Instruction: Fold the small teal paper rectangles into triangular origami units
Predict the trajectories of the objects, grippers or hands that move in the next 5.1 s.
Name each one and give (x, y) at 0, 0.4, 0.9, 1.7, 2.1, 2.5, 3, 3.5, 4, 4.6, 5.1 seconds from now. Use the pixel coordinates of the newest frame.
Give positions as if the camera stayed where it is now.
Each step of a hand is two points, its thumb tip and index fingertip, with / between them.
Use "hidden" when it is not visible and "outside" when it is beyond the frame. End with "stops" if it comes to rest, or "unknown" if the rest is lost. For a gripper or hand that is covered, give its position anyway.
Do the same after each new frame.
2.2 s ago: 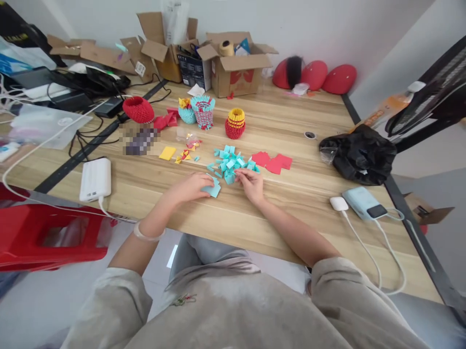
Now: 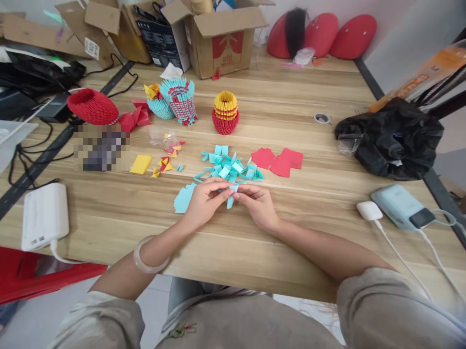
small teal paper rectangle: (232, 195) (233, 195) (234, 197) (234, 197) (238, 193) (236, 190) (234, 185) (233, 192) (230, 191) (229, 195) (231, 190)
right hand: (234, 196)/(233, 188) (235, 195)/(234, 187) (240, 190)/(236, 191) (242, 189)/(240, 190) (243, 187)/(244, 191) (239, 189)/(238, 191) (233, 196)/(232, 199) (237, 190)/(238, 193) (236, 194)/(232, 196) (231, 197)/(232, 190) (235, 192)/(238, 187)

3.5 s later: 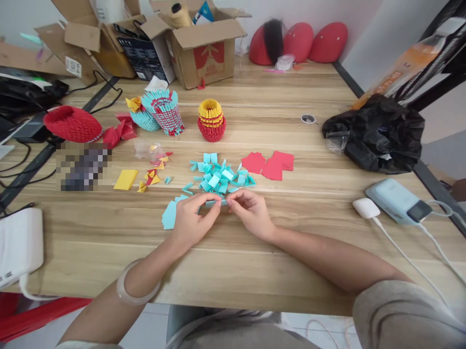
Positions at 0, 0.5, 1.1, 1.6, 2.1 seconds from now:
left hand: (219, 203)/(221, 203) (216, 200)/(219, 203) (222, 202)/(219, 202) (226, 211)/(222, 198) (222, 205)/(223, 201)
right hand: (226, 201)/(228, 203) (225, 205)/(221, 207) stops

